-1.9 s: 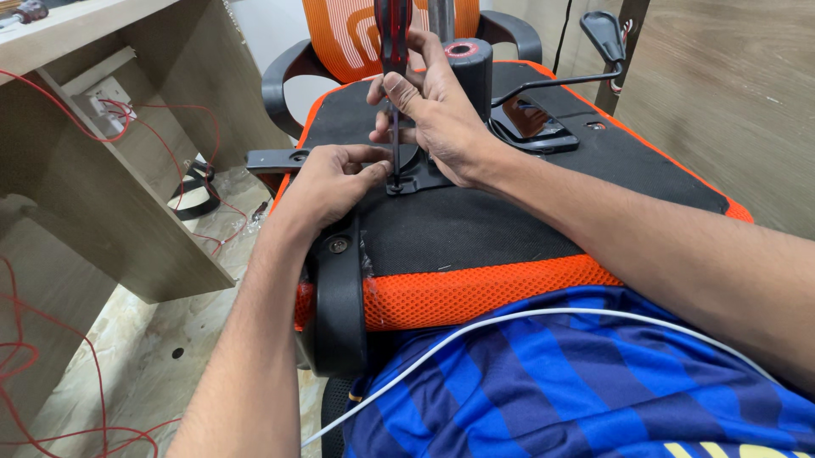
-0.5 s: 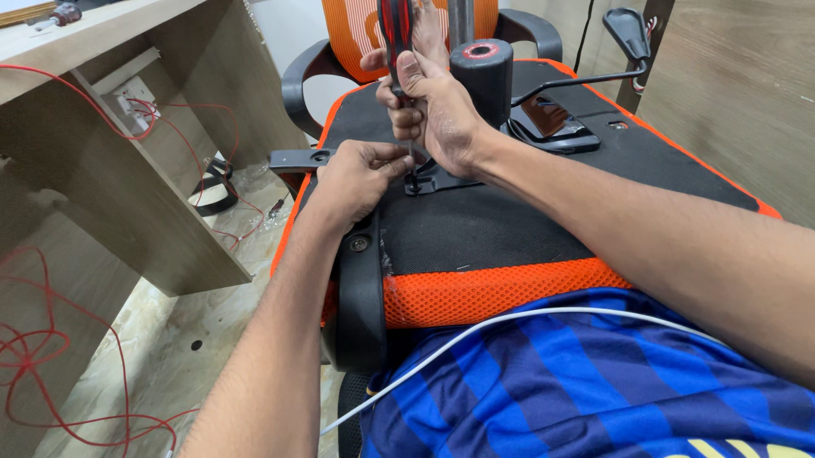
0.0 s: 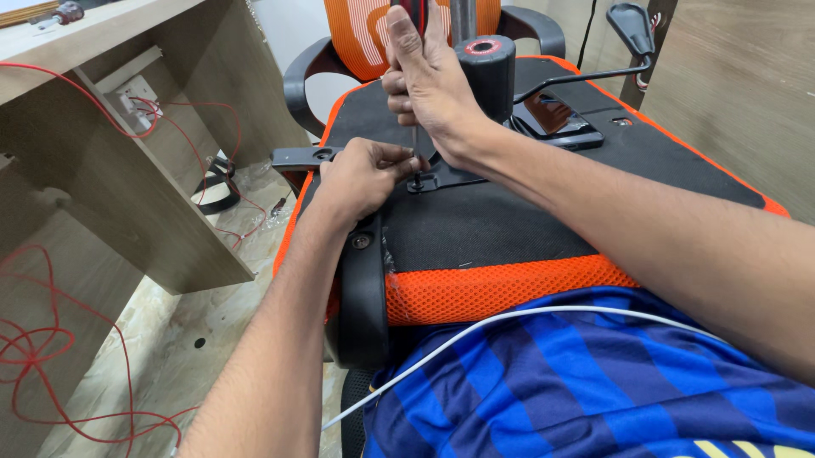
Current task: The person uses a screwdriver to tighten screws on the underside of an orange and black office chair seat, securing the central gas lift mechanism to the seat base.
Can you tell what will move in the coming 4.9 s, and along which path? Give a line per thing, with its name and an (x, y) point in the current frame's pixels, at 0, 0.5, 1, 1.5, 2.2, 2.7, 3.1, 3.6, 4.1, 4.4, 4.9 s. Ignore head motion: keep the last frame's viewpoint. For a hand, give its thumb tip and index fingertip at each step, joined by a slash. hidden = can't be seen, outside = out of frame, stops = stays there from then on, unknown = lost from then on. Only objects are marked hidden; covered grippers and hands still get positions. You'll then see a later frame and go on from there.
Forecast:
red and black screwdriver: (410, 76) (403, 75) (393, 74) (385, 75) (379, 84) (389, 83) (389, 82) (388, 81) (389, 81) (384, 81) (391, 80)
left hand: (416, 164)/(418, 164) (411, 160)/(411, 157) (407, 162)/(407, 157) (415, 164)/(398, 157) stops
right hand: (400, 24)/(393, 52) (371, 66)/(377, 45) (388, 61)/(393, 43) (376, 85)/(385, 47) (370, 97)/(377, 63) (372, 94)/(377, 56) (384, 85)/(386, 51) (379, 88)/(378, 65) (373, 94)/(378, 67) (378, 92)/(379, 70) (378, 86)/(382, 67)

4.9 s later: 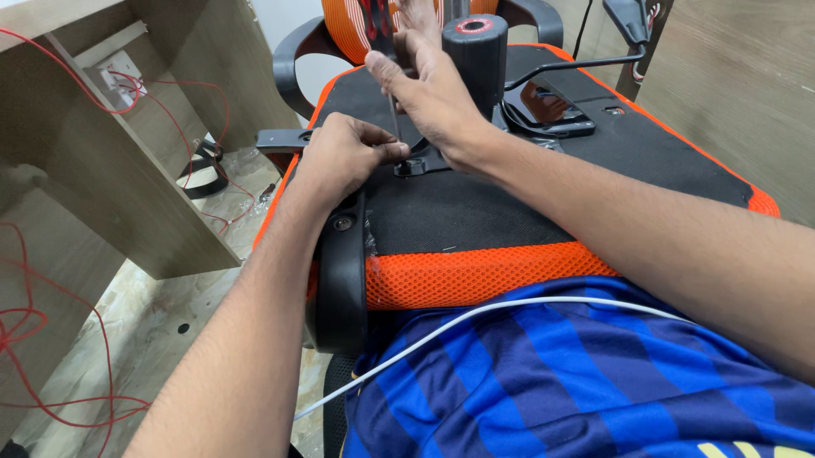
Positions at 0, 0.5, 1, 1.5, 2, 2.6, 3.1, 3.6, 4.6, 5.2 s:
left hand: (407, 154)/(393, 146) (403, 146)/(391, 143) (403, 148)/(389, 142) (403, 162)/(391, 147) (402, 161)/(388, 148) (405, 152)/(393, 140) (403, 148)/(391, 141) (400, 143)/(391, 138) (393, 137)/(390, 135) (397, 133)/(402, 128)
right hand: (372, 65)/(376, 46) (373, 59)/(373, 42) (368, 59)/(371, 34) (372, 63)/(371, 34) (373, 49)/(364, 26) (376, 49)/(367, 32) (371, 52)/(364, 36) (371, 53)/(368, 37) (366, 50)/(362, 47) (370, 53)/(363, 35)

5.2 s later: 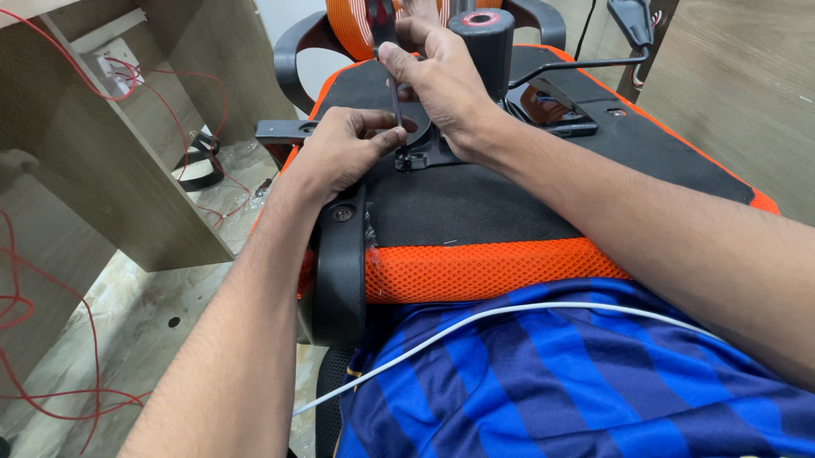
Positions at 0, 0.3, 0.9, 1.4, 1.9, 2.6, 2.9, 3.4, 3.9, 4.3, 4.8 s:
red and black screwdriver: (387, 55) (390, 54) (395, 52) (388, 46) (402, 47) (388, 49) (397, 49) (387, 49) stops
left hand: (406, 132)/(411, 127) (403, 138)/(396, 134) (407, 146)/(401, 140) (411, 147)/(401, 140) (413, 156)/(405, 148) (413, 149)/(398, 145) (413, 146)/(400, 138) (410, 139)/(404, 136) (406, 142)/(398, 136) (406, 134)/(404, 130) (403, 130)/(405, 129)
right hand: (384, 51)/(376, 32) (383, 57)/(381, 32) (385, 68)/(386, 31) (391, 46)/(381, 42) (401, 47)/(383, 54) (375, 58)/(373, 49) (382, 51)/(376, 46) (381, 51)/(376, 41) (389, 44)/(390, 26) (384, 49)/(378, 29) (383, 46)/(382, 22)

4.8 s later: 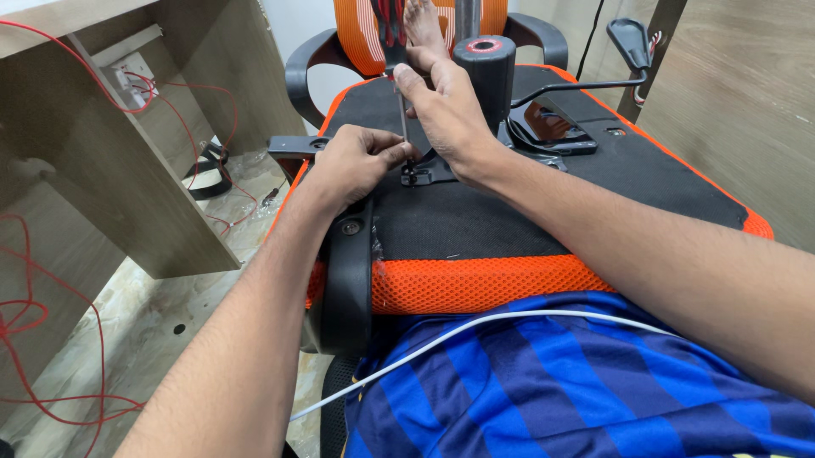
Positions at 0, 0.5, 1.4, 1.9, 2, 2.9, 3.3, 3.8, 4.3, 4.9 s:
right hand: (394, 70)/(393, 47) (399, 64)/(396, 52) (393, 65)/(398, 40) (394, 69)/(389, 50) (391, 71)/(388, 51) (386, 71)/(379, 59) (397, 61)/(389, 52) (391, 75)/(388, 61) (377, 80)/(379, 60) (386, 74)/(392, 57)

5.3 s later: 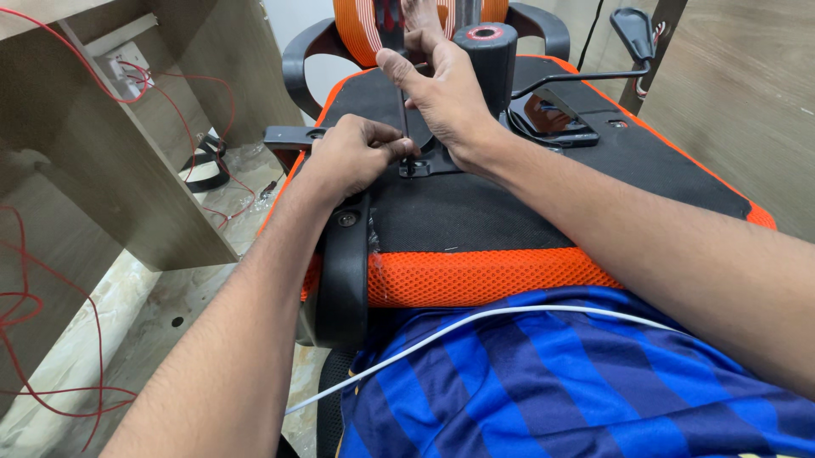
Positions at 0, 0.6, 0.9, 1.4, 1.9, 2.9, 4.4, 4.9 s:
left hand: (410, 147)/(410, 148) (419, 155)/(395, 144) (420, 137)/(410, 139) (424, 133)/(407, 133) (423, 130)/(420, 127) (423, 122)/(409, 124) (416, 122)/(411, 123) (419, 127)/(418, 123)
right hand: (383, 57)/(389, 48) (381, 61)/(380, 67) (391, 58)/(397, 26) (403, 45)/(385, 50) (404, 47)/(404, 33) (391, 49)/(381, 50) (392, 59)/(392, 36) (401, 57)/(393, 36)

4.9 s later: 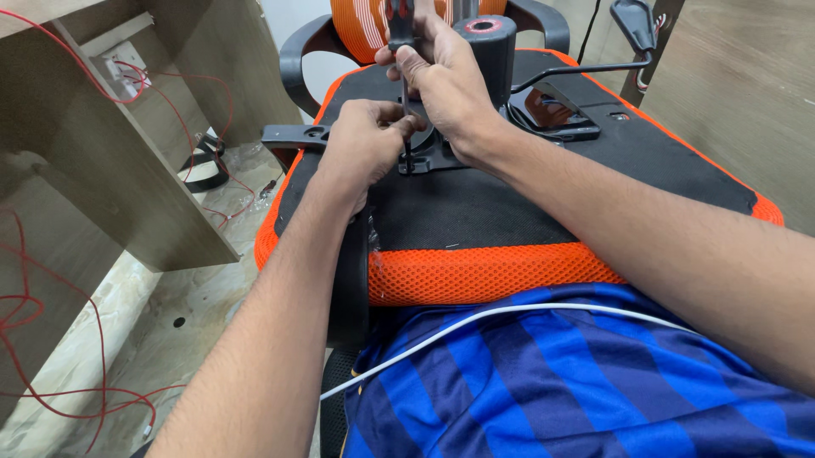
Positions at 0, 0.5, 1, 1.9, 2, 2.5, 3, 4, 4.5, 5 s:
red and black screwdriver: (401, 51) (400, 48) (411, 46) (402, 48) (404, 48) (397, 45) (403, 45) (401, 33) (382, 34) (415, 2)
left hand: (419, 121)/(418, 118) (423, 129)/(409, 122) (426, 127)/(412, 126) (415, 119)/(418, 132) (416, 118)/(417, 129) (417, 121)/(415, 125) (429, 124)/(411, 121) (392, 86)/(405, 105) (386, 83)/(399, 105) (427, 48)/(442, 73)
right hand: (401, 50)/(392, 29) (399, 47)/(391, 25) (396, 44)/(387, 34) (396, 46)/(392, 14) (386, 53)/(389, 23) (377, 49)/(382, 19) (393, 41)/(384, 38) (391, 142)/(377, 119) (388, 155)/(386, 145) (418, 131)/(414, 117)

